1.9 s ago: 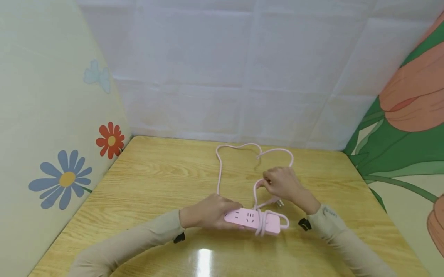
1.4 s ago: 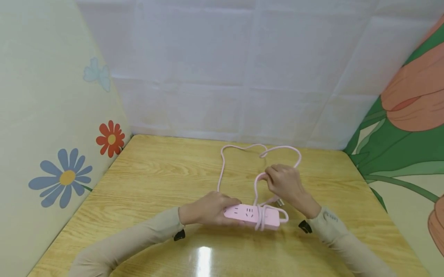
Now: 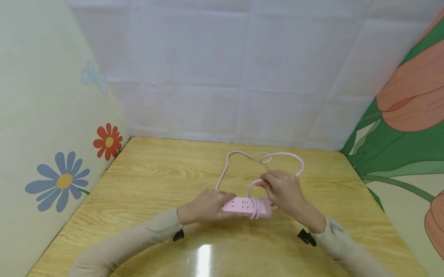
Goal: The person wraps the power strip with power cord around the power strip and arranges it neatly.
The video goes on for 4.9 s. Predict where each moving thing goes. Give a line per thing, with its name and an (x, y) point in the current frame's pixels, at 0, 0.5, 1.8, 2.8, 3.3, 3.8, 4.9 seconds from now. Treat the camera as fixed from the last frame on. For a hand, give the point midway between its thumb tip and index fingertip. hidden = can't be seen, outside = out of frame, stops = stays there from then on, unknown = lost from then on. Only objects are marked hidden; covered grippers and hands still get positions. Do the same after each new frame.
pink power strip with cord: (248, 206) (244, 197) (238, 181) (238, 181) (239, 182) (241, 181) (244, 182)
left hand: (240, 210) (235, 202) (230, 189) (230, 188) (230, 191) (234, 188) (237, 189)
right hand: (261, 183) (259, 189) (259, 190) (259, 202) (259, 208) (258, 215) (256, 223)

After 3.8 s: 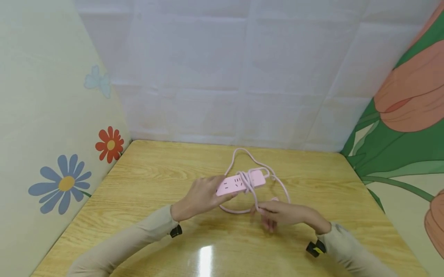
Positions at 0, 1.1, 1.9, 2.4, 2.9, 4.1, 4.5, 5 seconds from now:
pink power strip with cord: (241, 182) (244, 183) (248, 189) (252, 200) (254, 204) (255, 219) (253, 216) (251, 214)
left hand: (234, 189) (237, 190) (240, 196) (244, 204) (246, 208) (245, 223) (242, 221) (241, 220)
right hand: (258, 216) (256, 224) (246, 206) unknown

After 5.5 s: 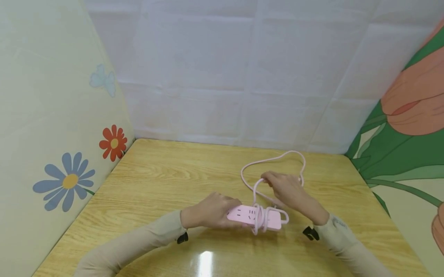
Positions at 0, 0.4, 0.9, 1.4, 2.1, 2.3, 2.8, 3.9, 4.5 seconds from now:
pink power strip with cord: (254, 216) (253, 213) (249, 203) (245, 192) (242, 179) (242, 178) (243, 174) (244, 176) (245, 179)
left hand: (244, 222) (243, 218) (239, 210) (235, 200) (234, 190) (234, 190) (235, 187) (236, 188) (237, 191)
right hand: (266, 181) (265, 180) (266, 182) (262, 183) (259, 188) (258, 192) (252, 197) (249, 208) (252, 203)

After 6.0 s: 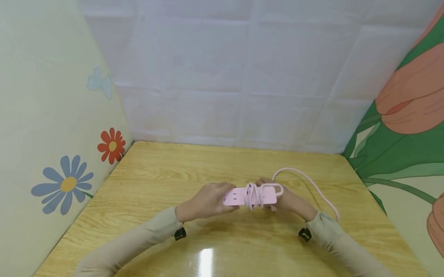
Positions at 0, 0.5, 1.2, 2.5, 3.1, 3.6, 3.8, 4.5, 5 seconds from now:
pink power strip with cord: (250, 196) (248, 203) (247, 207) (246, 208) (243, 196) (243, 192) (243, 190) (234, 175) (235, 173)
left hand: (239, 202) (237, 207) (236, 210) (235, 212) (234, 205) (233, 200) (232, 197) (225, 185) (227, 183)

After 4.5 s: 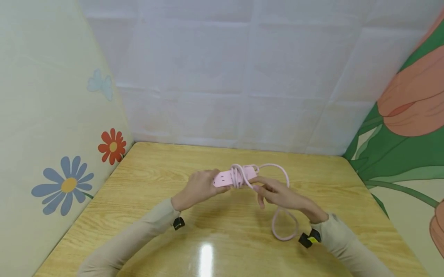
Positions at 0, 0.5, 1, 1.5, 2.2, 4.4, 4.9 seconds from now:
pink power strip with cord: (235, 176) (236, 175) (235, 175) (237, 175) (241, 179) (255, 208) (258, 213)
left hand: (226, 187) (228, 184) (227, 186) (230, 184) (234, 188) (245, 214) (248, 218)
right hand: (253, 188) (251, 193) (248, 200) (249, 205) (258, 210) unknown

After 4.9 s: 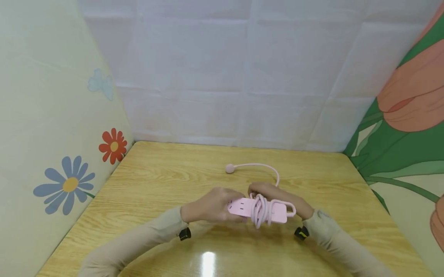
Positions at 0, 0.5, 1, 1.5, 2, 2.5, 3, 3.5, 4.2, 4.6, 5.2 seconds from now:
pink power strip with cord: (257, 210) (256, 210) (256, 219) (256, 219) (255, 221) (252, 218) (249, 214) (244, 201) (239, 188) (238, 184) (239, 180)
left hand: (248, 216) (245, 217) (244, 222) (244, 224) (244, 226) (241, 225) (237, 219) (233, 207) (230, 197) (231, 193) (232, 189)
right hand: (254, 201) (255, 195) (256, 194) (257, 190) (258, 186) (256, 184) (256, 189) (255, 194) (250, 203) (249, 202) (247, 212)

